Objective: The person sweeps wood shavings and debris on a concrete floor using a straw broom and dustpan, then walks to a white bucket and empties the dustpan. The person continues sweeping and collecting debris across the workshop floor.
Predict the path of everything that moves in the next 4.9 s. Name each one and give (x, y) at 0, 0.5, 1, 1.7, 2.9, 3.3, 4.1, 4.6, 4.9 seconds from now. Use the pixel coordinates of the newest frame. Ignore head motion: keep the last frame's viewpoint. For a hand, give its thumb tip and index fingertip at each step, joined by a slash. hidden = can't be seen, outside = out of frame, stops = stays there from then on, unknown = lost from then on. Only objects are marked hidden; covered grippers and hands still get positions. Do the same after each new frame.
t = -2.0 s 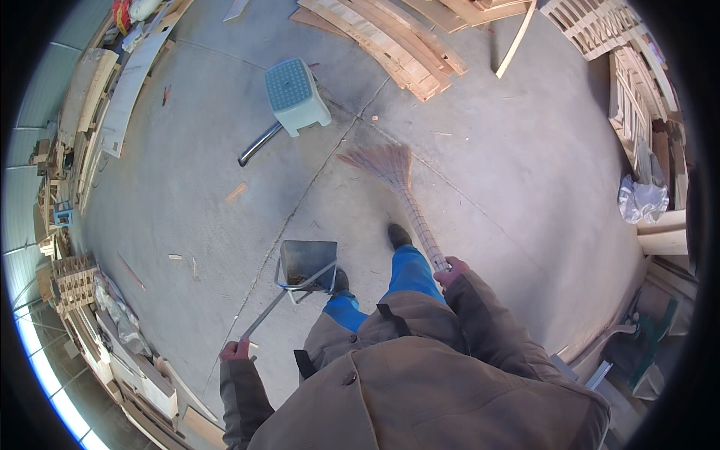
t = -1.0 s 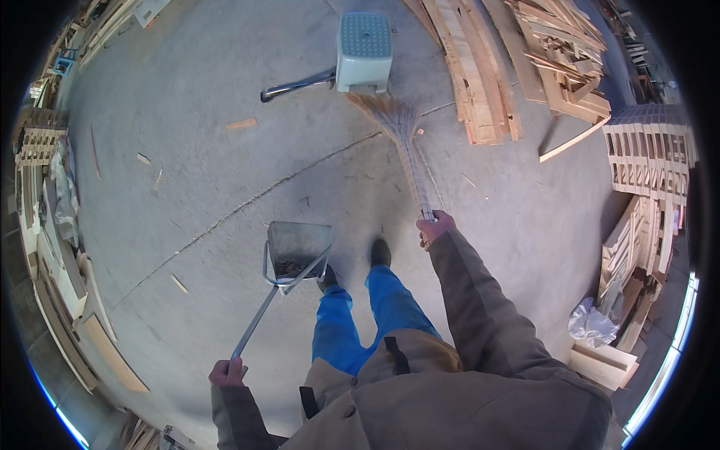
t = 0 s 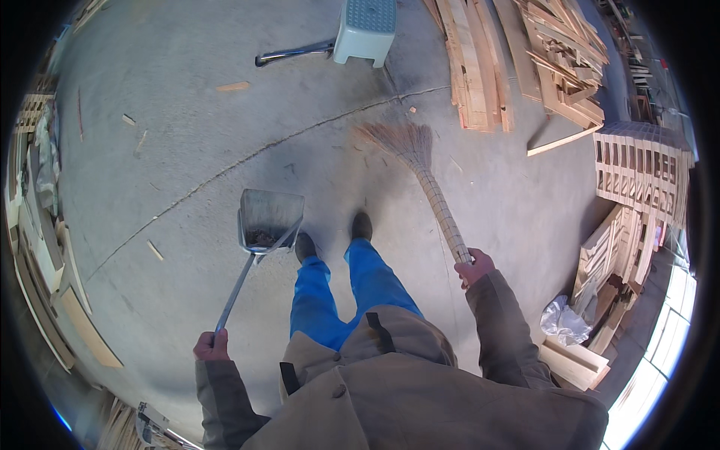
straw broom: (423, 172) (403, 193) (422, 179) (415, 229) (454, 234) (452, 199) (481, 246) (418, 267) (422, 288)
long-handled metal dustpan: (271, 222) (292, 226) (293, 235) (293, 238) (351, 226) (347, 222) (346, 225) (353, 238) (343, 248)
left hand: (221, 329)/(222, 341) (232, 331)/(231, 343) (237, 336)/(237, 347) (230, 330)/(229, 342) (269, 313)/(262, 324) (261, 312)/(255, 322) (259, 298)/(250, 312) (246, 304)/(237, 314) (239, 303)/(229, 313)
right hand: (457, 266)/(462, 253) (439, 277)/(447, 263) (438, 258)/(442, 249) (443, 312)/(446, 300) (461, 316)/(466, 305) (443, 266)/(448, 261) (466, 302)/(469, 295) (409, 335)/(415, 322) (410, 353)/(417, 339)

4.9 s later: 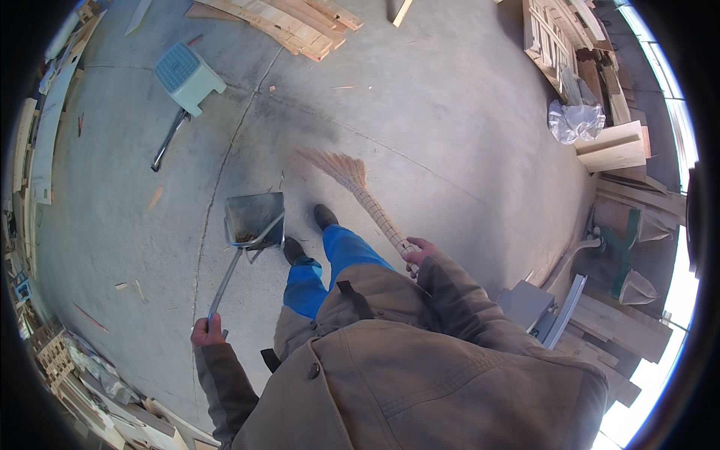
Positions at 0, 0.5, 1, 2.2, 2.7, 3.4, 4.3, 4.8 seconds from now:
straw broom: (363, 196) (409, 181) (348, 218) (260, 230) (276, 246) (241, 236) (275, 233) (286, 230)
long-handled metal dustpan: (254, 222) (257, 235) (252, 255) (218, 340) (231, 342) (231, 345) (222, 319) (240, 311)
left hand: (214, 313)/(217, 326) (206, 336)/(209, 347) (214, 347)/(218, 358) (230, 405)/(238, 411) (242, 409)/(250, 414) (253, 410)/(261, 415) (232, 381)/(236, 388) (241, 382)/(245, 389)
right hand: (404, 256)/(406, 240) (417, 220)/(419, 217) (394, 277)/(398, 261) (314, 273)/(314, 249) (341, 280)/(336, 258) (298, 256)/(289, 235) (339, 280)/(336, 254) (355, 266)/(347, 246)

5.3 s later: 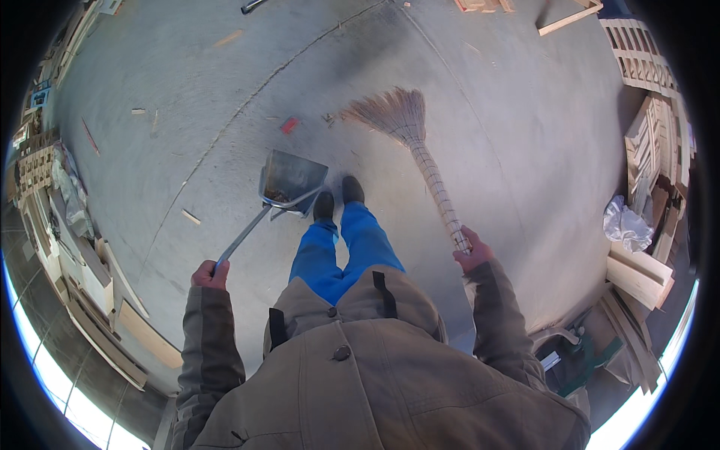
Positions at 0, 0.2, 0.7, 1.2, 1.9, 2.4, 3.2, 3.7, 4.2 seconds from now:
straw broom: (420, 152) (444, 172) (452, 245) (368, 213) (333, 186) (386, 160) (369, 157) (383, 176) (372, 148)
long-handled metal dustpan: (292, 183) (295, 186) (284, 187) (259, 198) (247, 213) (251, 212) (254, 205) (290, 214) (330, 236)
left hand: (224, 262)/(222, 275) (224, 264)/(220, 276) (211, 265)/(208, 275) (202, 275)/(200, 285) (210, 286)/(209, 297) (214, 295)/(215, 303) (227, 297)/(230, 308) (266, 336)/(276, 348) (320, 332)/(327, 340)
right hand: (458, 254)/(466, 225) (459, 264)/(468, 246) (448, 286)/(442, 288) (359, 240)/(351, 244) (358, 245)/(354, 241) (385, 198)/(385, 200) (428, 211)/(427, 197) (451, 181)/(444, 179) (428, 137)/(423, 134)

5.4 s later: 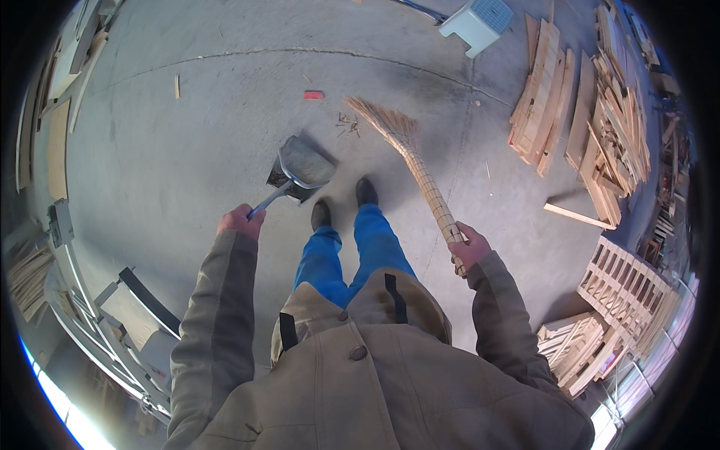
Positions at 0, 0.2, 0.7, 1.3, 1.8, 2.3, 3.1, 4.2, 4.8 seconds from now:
straw broom: (414, 163) (438, 158) (442, 163) (443, 152) (402, 175) (418, 173) (387, 177) (412, 180) (392, 186)
long-handled metal dustpan: (300, 170) (317, 161) (335, 150) (344, 140) (337, 141) (333, 142) (326, 141) (288, 164) (234, 253)
left hand: (261, 213)/(252, 219) (279, 190)/(266, 196) (295, 147)/(280, 150) (306, 138)/(292, 142) (302, 142)/(290, 145) (297, 148)/(284, 151) (294, 150)/(281, 154) (253, 242)/(247, 249) (231, 323)/(235, 330)
right hand: (451, 246)/(456, 226) (462, 242)/(468, 223) (461, 243)/(467, 227) (458, 230)/(465, 214) (410, 254)/(419, 234) (452, 260)/(458, 239) (426, 255)/(427, 232) (460, 264)/(465, 242) (444, 249)/(451, 225)

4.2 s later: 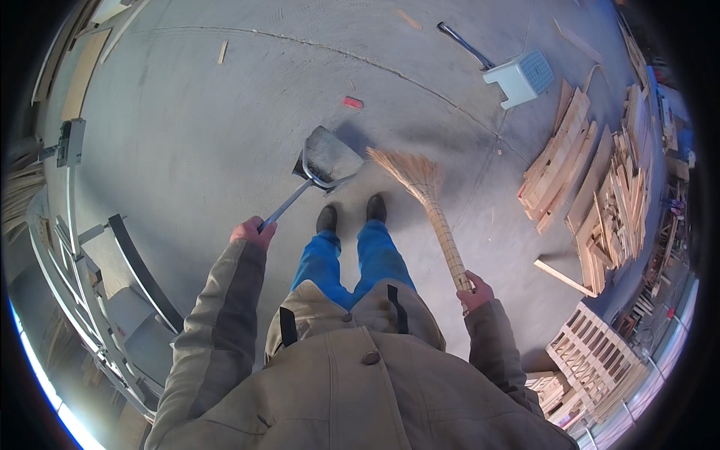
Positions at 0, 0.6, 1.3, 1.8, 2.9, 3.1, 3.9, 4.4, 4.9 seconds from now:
straw broom: (433, 208) (414, 209) (410, 213) (425, 220) (465, 227) (474, 227) (508, 96) (528, 35) (559, 32)
long-handled metal dustpan: (327, 161) (243, 233) (234, 238) (255, 211) (320, 141) (327, 115) (377, 22) outside outside
left hand: (273, 226)/(263, 231) (221, 301)/(221, 310) (221, 300)/(221, 306) (219, 272)/(218, 279) (206, 189)/(200, 202) (227, 144)/(220, 155) (283, 7)/(268, 15) outside outside
right hand: (459, 294)/(466, 275) (449, 277)/(459, 257) (453, 278)/(462, 259) (452, 294)/(457, 283) (476, 295)/(473, 294) (483, 298)/(481, 296) (527, 165)/(519, 167) (548, 83)/(543, 89) (568, 54)/(564, 65)

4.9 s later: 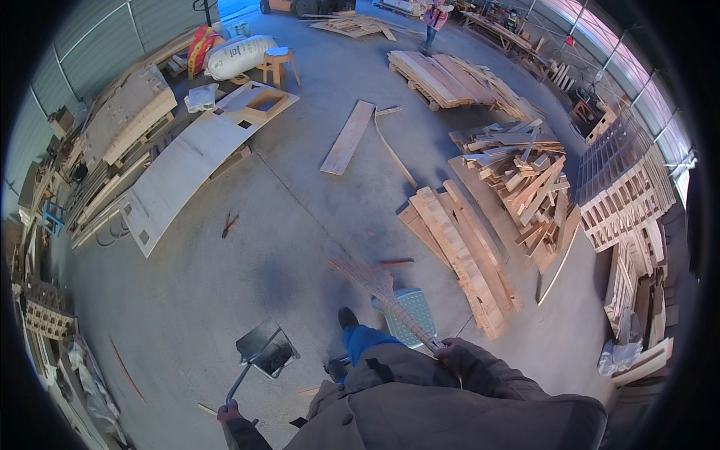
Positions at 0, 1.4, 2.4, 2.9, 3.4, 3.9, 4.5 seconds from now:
straw broom: (389, 301) (361, 137) (360, 54) (355, 34) (344, 19) (328, 13) (305, 3)
long-handled metal dustpan: (267, 348) (270, 84) (317, 15) (315, 5) (305, 3) (298, 0) outside
left hand: (231, 399)/(231, 407) (241, 84)/(237, 88) (300, 16)/(299, 17) (302, 5)/(301, 6) (293, 1)/(292, 2) outside outside
right hand: (436, 356)/(438, 348) (359, 165)/(355, 170) (354, 61)/(355, 64) (362, 36)/(364, 38) (351, 18)/(353, 21) (340, 11)/(341, 14) outside/(321, 1)

